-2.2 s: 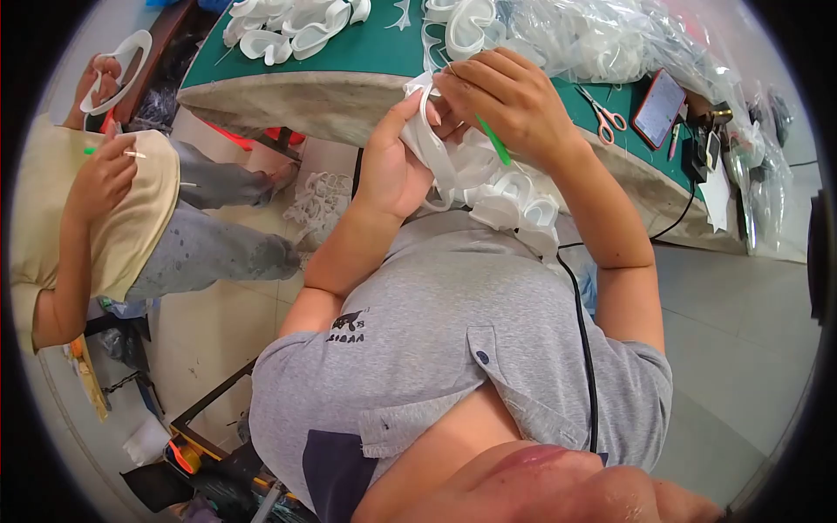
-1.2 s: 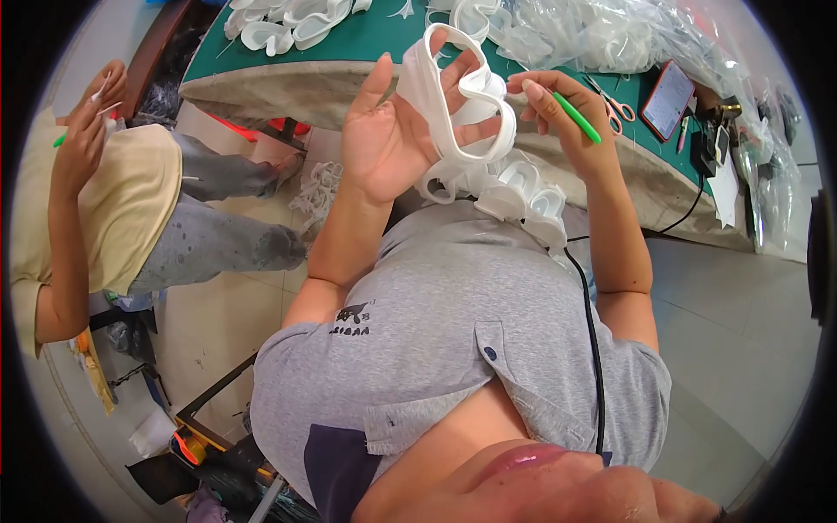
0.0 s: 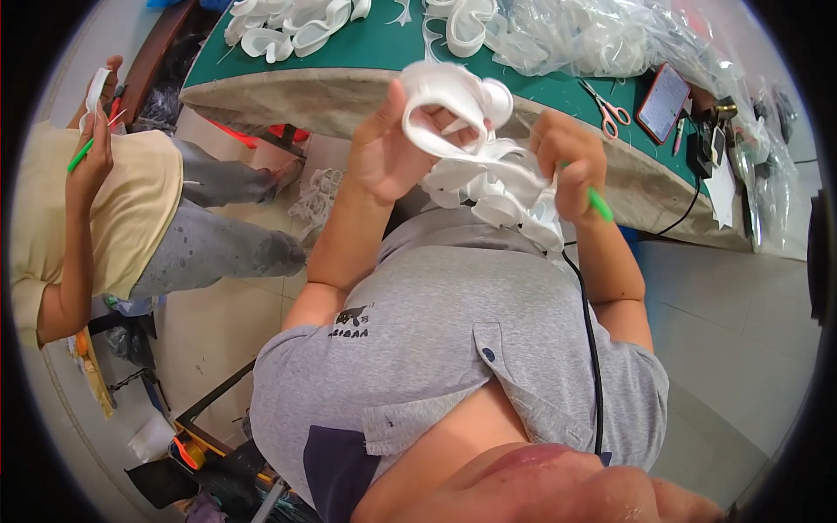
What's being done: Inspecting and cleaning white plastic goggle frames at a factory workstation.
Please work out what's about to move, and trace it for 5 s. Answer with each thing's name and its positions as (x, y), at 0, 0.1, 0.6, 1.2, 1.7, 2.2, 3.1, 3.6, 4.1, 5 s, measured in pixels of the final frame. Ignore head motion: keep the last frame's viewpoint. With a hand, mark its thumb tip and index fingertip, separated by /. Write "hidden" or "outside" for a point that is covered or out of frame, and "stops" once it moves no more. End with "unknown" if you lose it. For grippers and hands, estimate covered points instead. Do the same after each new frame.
green-handled trimming tool: (592, 197) (600, 160) (558, 150) (560, 87) (575, 152) (627, 109) (529, 140) (527, 150) (514, 137) (535, 133)
white plastic goggle frame: (452, 110) (463, 128) (469, 130) (472, 150) (490, 128) (553, 96) (456, 96) (444, 98) (448, 98) (439, 87)
left hand: (380, 81)/(450, 67) (422, 94)/(461, 78) (457, 102)/(460, 85) (450, 132)/(464, 84) (439, 96)/(446, 69) (471, 149)/(463, 123) (465, 105)/(463, 95) (452, 92)/(444, 75) (467, 122)/(443, 70) (471, 124)/(429, 58)
right hand: (575, 174)/(552, 170) (628, 124)/(562, 134) (512, 122)/(508, 106) (520, 92)/(505, 92) (505, 133)/(543, 128) (603, 74)/(597, 69) (482, 130)/(501, 125) (480, 135)/(503, 131) (490, 111)/(510, 113) (484, 131)/(509, 122)

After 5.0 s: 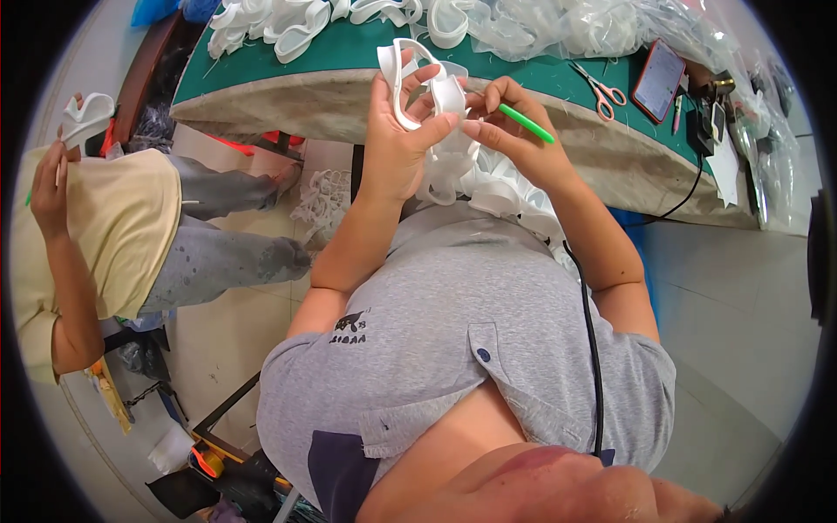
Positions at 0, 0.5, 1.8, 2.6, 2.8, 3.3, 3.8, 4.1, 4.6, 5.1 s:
green-handled trimming tool: (524, 123) (565, 76) (631, 118) (628, 140) (634, 140) (728, 277) (621, 194) (533, 154) (592, 157) (580, 153)
white plastic goggle frame: (421, 84) (426, 98) (513, 108) (523, 110) (534, 106) (693, 237) hidden hidden hidden hidden
white plastic goggle frame: hidden hidden hidden hidden hidden hidden hidden (492, 121) (462, 118) (468, 131)
left hand: (456, 119)/(409, 54) (429, 160)/(408, 53) (455, 120)/(480, 99) (477, 153)/(480, 112) (478, 155)/(487, 106) (477, 142)/(487, 113) (491, 155)/(495, 139) (499, 154)/(501, 129) (480, 116)/(494, 136) (493, 142)/(493, 149)
right hand: (471, 125)/(496, 113) (529, 56)/(548, 62) (601, 86)/(602, 89) (598, 107)/(608, 111) (612, 105)/(623, 113) (722, 234)/(725, 248) (595, 174)/(610, 178) (519, 132)/(531, 131) (564, 121)/(552, 110) (523, 140)/(524, 127)

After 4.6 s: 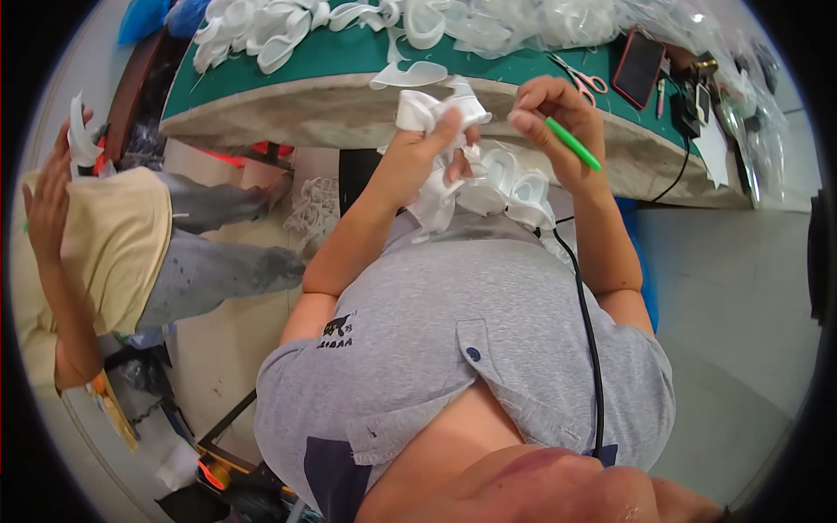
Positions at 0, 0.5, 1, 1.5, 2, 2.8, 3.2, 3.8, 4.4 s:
green-handled trimming tool: (570, 143) (557, 139) (568, 146) (639, 180) (612, 120) (595, 132) (575, 129) (586, 146) (621, 159)
white plastic goggle frame: (439, 115) (445, 126) (447, 128) (560, 119) (549, 97) (456, 120) (448, 115) (478, 116) (491, 121)
left hand: (456, 111)/(472, 130) (469, 135)/(471, 143) (460, 118)/(480, 122) (399, 82)/(404, 95) (468, 226)/(448, 195) (405, 89)/(461, 66) (386, 81)/(432, 47) (396, 116)/(475, 80) (476, 187)/(472, 79)
right hand: (539, 109)/(527, 99) (500, 131)/(499, 118) (525, 122)/(517, 109) (627, 122)/(646, 135) (573, 75)/(591, 77) (543, 108)/(548, 98) (519, 106)/(535, 113) (534, 132)/(559, 126) (570, 134)/(597, 134)

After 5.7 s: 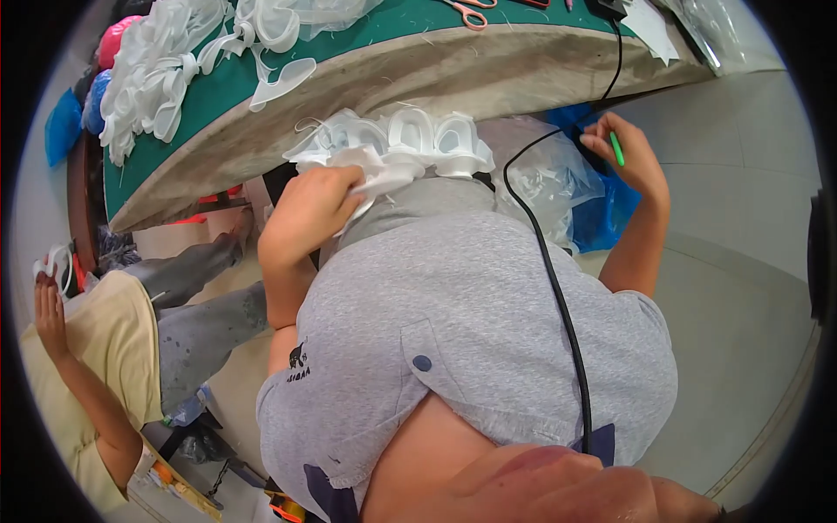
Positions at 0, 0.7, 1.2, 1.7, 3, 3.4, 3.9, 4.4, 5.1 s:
green-handled trimming tool: (616, 146) (415, 76) (410, 68) (374, 118) (412, 79) (512, 7) (457, 24) (418, 62) (470, 2)
white plastic goggle frame: (369, 174) (309, 136) (288, 122) (316, 137) (324, 136) (347, 38) (396, 53) (357, 110) (391, 27)
left hand: (359, 200)/(351, 184) (289, 119)/(313, 105) (234, 124)/(244, 123) (290, 115)/(288, 112) (284, 112)/(306, 75) (258, 124)/(268, 120) (351, 128)/(340, 104) (354, 118)/(350, 113) (312, 126)/(313, 127)
right hand: (588, 141)/(604, 141) (347, 101)/(377, 76) (346, 73)/(382, 57) (334, 111)/(356, 100) (356, 84)/(377, 79) outside (401, 7)/(417, 6) (379, 52)/(384, 40) outside

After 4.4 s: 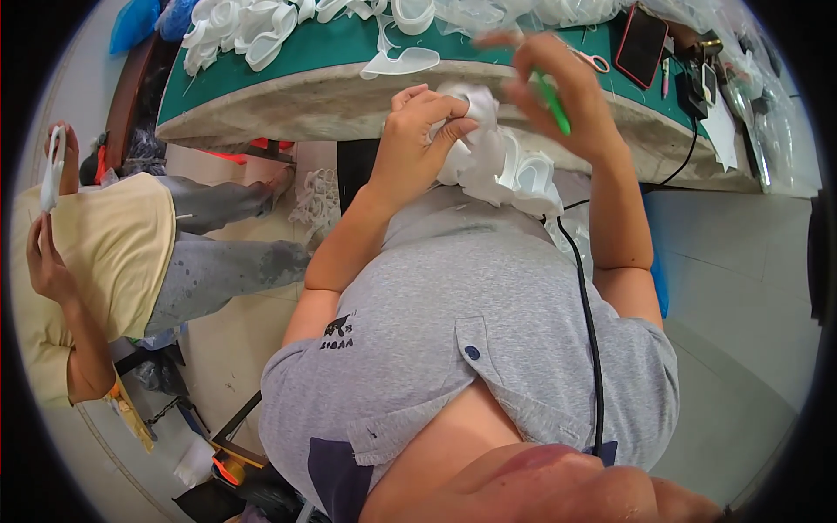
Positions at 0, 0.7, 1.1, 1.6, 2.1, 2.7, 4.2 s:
green-handled trimming tool: (551, 102) (602, 67) (664, 93) (707, 242) (648, 231) (547, 126) (589, 138)
white plastic goggle frame: (476, 118) (529, 58) (603, 59) (663, 209) hidden hidden hidden
white plastic goggle frame: hidden hidden (454, 146) (439, 136) (438, 144) (418, 124) (265, 83)
left hand: (472, 124)/(468, 117) (439, 115)/(436, 115) (430, 135)/(425, 112) (424, 106)/(420, 97) (431, 129)/(428, 118) (416, 97)/(416, 81) (231, 87)/(237, 52)
right hand: (519, 77)/(531, 70) (564, 37)/(578, 48) (640, 57)/(649, 75) (692, 209)/(697, 226) (630, 226)/(641, 235) (512, 124)/(509, 111) (556, 113)/(547, 107)

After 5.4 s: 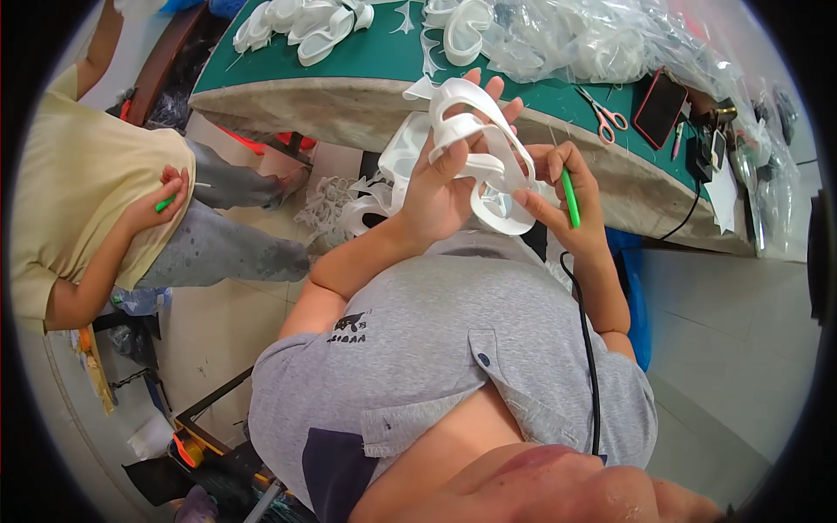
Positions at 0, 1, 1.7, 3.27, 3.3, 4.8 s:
green-handled trimming tool: (569, 195) (626, 178) (709, 273) (590, 174) (586, 167) (621, 174)
white plastic goggle frame: (481, 154) (544, 153) (674, 232) hidden hidden hidden
white plastic goggle frame: hidden hidden (485, 182) (493, 172) (490, 167) (510, 149)
left hand: (452, 131)/(472, 72) (475, 117)/(513, 129) (485, 177)/(487, 158) (482, 154)/(489, 146) (478, 146)/(485, 135) (472, 159)/(476, 77)
right hand: (521, 194)/(556, 177) (589, 161)/(580, 151) (684, 249)/(691, 250) (548, 156)/(570, 164) (548, 151)/(569, 161) (581, 149)/(602, 160)

